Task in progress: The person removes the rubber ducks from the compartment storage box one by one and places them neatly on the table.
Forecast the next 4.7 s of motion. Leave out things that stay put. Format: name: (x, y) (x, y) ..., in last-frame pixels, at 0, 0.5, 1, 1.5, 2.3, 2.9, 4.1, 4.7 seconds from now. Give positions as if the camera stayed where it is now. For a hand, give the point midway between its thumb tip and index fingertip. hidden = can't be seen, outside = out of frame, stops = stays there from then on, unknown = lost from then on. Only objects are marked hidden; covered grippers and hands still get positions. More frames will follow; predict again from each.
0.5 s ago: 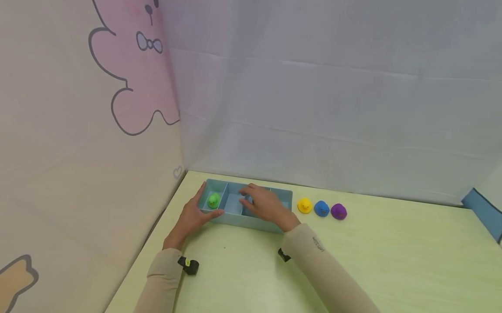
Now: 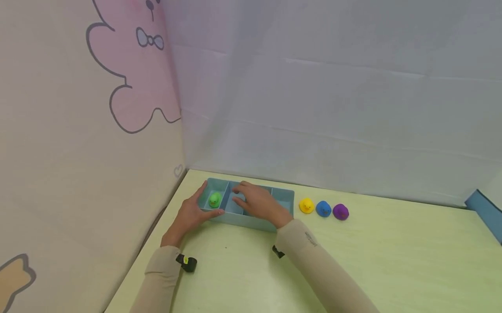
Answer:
green rubber duck: (214, 200) (214, 200) (214, 200) (214, 201) (214, 201) (214, 201) (211, 198) (225, 198)
right hand: (230, 197) (221, 197) (214, 197) (212, 198) (210, 197) (209, 196) (208, 195) (222, 195)

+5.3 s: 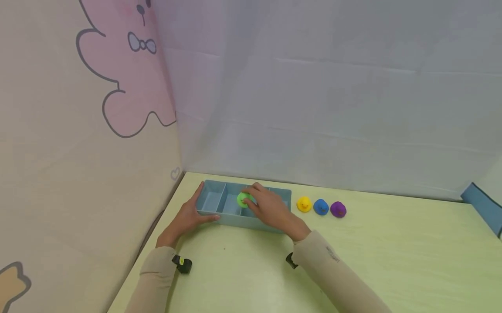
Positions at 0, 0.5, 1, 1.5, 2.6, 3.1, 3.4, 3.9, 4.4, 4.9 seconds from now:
green rubber duck: (243, 200) (258, 200) (273, 201) (284, 202) (315, 200) (327, 201) (335, 200) (347, 202) (354, 204) (356, 208)
right hand: (240, 198) (256, 200) (271, 200) (283, 200) (315, 198) (328, 199) (336, 199) (348, 200) (355, 202) (357, 205)

